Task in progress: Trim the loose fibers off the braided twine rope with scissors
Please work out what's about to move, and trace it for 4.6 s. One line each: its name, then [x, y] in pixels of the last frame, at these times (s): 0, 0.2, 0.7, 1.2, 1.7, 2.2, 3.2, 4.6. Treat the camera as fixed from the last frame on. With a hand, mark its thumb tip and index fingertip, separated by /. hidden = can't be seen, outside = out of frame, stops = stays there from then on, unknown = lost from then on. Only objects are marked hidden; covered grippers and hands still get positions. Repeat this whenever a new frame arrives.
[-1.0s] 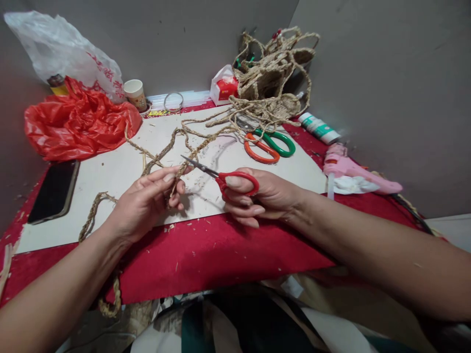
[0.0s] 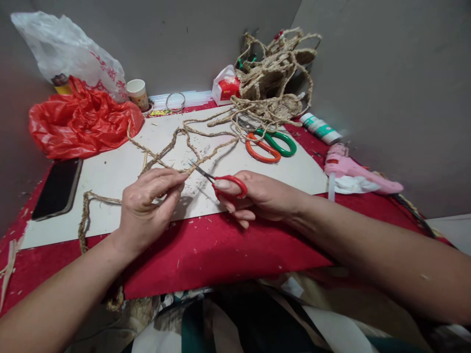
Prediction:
small red-handled scissors: [214, 179] [217, 180] [225, 189] [217, 185] [221, 181] [218, 184] [220, 181] [208, 193]
braided twine rope: [188, 172] [184, 173] [185, 173] [191, 176] [191, 172] [187, 174] [177, 172] [190, 176]
left hand: [183, 188]/[190, 180] [179, 178]/[181, 162] [183, 185]/[184, 180] [182, 189]/[191, 178] [185, 185]/[191, 175] [188, 183]/[181, 167] [172, 175]/[173, 179] [189, 183]/[188, 182]
right hand: [213, 181]/[232, 210] [213, 198]/[241, 209] [227, 210]/[254, 214] [225, 202]/[248, 202] [229, 195]/[253, 201] [213, 202]/[247, 205] [215, 198]/[243, 199] [212, 205]/[229, 207]

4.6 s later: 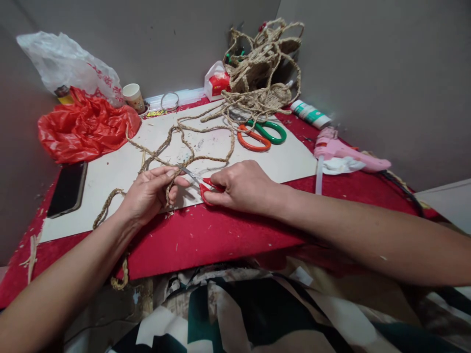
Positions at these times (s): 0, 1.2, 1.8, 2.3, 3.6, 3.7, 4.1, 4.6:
small red-handled scissors: [201, 183] [209, 162] [216, 179] [205, 179] [204, 174] [210, 168] [205, 175] [208, 177]
braided twine rope: [181, 168] [175, 164] [172, 163] [177, 167] [180, 165] stops
left hand: [181, 173]/[180, 174] [176, 174]/[181, 175] [170, 173]/[161, 170] [178, 180]/[175, 171] [180, 175]/[176, 170] [177, 173]/[173, 167] [178, 174]/[176, 170] [178, 175]/[178, 171]
right hand: [205, 194]/[222, 196] [201, 179]/[233, 183] [220, 196]/[237, 201] [215, 194]/[234, 192] [211, 185]/[234, 191] [213, 181]/[239, 186] [210, 188]/[231, 191] [214, 186]/[232, 192]

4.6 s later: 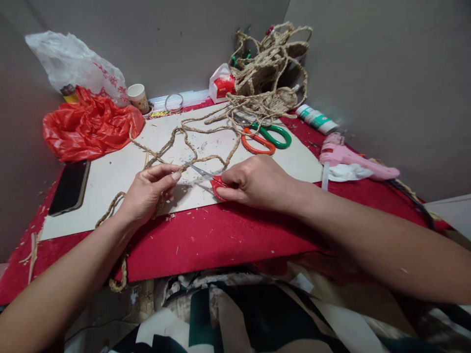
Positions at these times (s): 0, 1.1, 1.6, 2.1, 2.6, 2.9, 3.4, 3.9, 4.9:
small red-handled scissors: [211, 179] [209, 180] [208, 183] [209, 185] [204, 192] [204, 191] [205, 189] [204, 160] [146, 70]
braided twine rope: [185, 167] [183, 167] [182, 169] [185, 172] [186, 177] [185, 176] [185, 178] [181, 171] [168, 149]
left hand: [182, 177]/[181, 173] [182, 179]/[179, 173] [183, 179]/[178, 176] [186, 181]/[180, 180] [185, 184]/[180, 182] [187, 183]/[181, 183] [186, 182]/[180, 182] [179, 178]/[176, 176] [171, 165]/[170, 162]
right hand: [217, 189]/[235, 195] [216, 193]/[239, 196] [217, 196]/[234, 198] [216, 197]/[234, 194] [212, 203]/[230, 202] [211, 203]/[231, 205] [214, 201]/[233, 206] [194, 156]/[205, 172] [130, 69]/[172, 97]

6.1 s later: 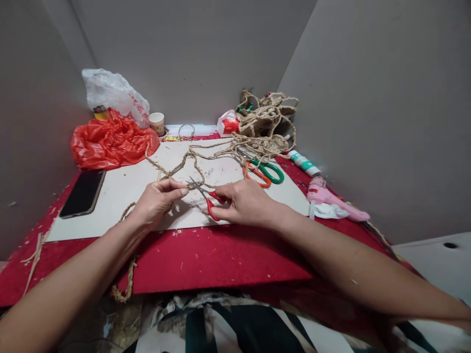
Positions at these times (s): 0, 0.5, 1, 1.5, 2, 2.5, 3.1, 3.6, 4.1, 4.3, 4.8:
small red-handled scissors: [207, 198] [206, 206] [204, 209] [207, 208] [217, 178] [231, 136] [212, 91] [210, 115] [221, 82] [227, 64] [209, 156]
braided twine rope: [189, 185] [191, 191] [189, 194] [191, 195] [195, 185] [201, 191] [191, 177] [183, 179] [184, 176] [180, 176] [178, 174]
left hand: [191, 192]/[185, 191] [193, 196]/[184, 196] [192, 202]/[185, 199] [192, 203]/[185, 200] [192, 192]/[187, 196] [197, 199]/[192, 197] [188, 188]/[187, 188] [180, 185]/[184, 184] [179, 184]/[185, 183] [178, 183]/[184, 183] [176, 183]/[179, 181]
right hand: [209, 209]/[225, 208] [210, 214]/[222, 211] [209, 217]/[223, 218] [213, 215]/[224, 221] [210, 176]/[213, 193] [224, 128]/[229, 151] [211, 85]/[210, 98] [207, 117]/[210, 109] unknown

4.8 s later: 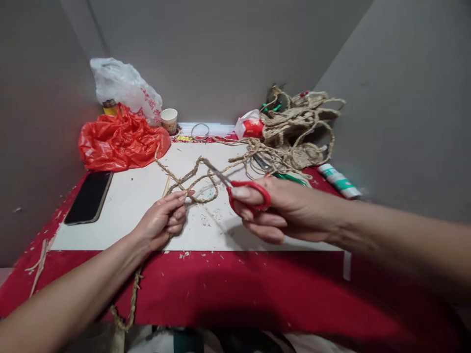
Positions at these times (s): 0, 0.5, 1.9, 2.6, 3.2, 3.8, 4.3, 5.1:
small red-handled scissors: [234, 188] [207, 220] [215, 209] [217, 213] [218, 216] [216, 215] [216, 217] [216, 219]
braided twine rope: [189, 188] [187, 191] [195, 197] stops
left hand: [187, 199]/[190, 196] [186, 200]/[183, 196] [193, 202]/[191, 195] [194, 200]/[192, 197] [195, 202]/[194, 199] [199, 200]/[200, 198] stops
right hand: [228, 195]/[248, 220] [211, 216]/[213, 242] [220, 205]/[231, 230] [224, 220]/[231, 236] [225, 220]/[232, 237] [224, 221]/[231, 236] [225, 225]/[232, 238] [224, 227]/[231, 241]

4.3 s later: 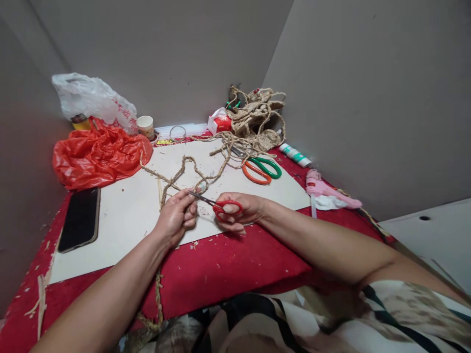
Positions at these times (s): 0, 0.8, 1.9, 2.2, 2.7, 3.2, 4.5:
small red-handled scissors: [216, 204] [216, 206] [219, 177] [226, 165] [211, 160] [211, 64] [216, 195]
braided twine rope: [196, 191] [195, 192] [197, 192] [205, 195] [211, 201] [185, 156] [180, 180]
left hand: [197, 195]/[199, 192] [197, 196]/[199, 192] [196, 201]/[196, 199] [207, 208]/[203, 215] [217, 216]/[216, 228] [191, 167]/[185, 172] [181, 183]/[183, 186]
right hand: [225, 207]/[233, 219] [224, 210]/[232, 222] [215, 175]/[216, 187] [219, 164]/[223, 180] [203, 143]/[213, 161] [207, 43]/[208, 55] [220, 203]/[238, 205]

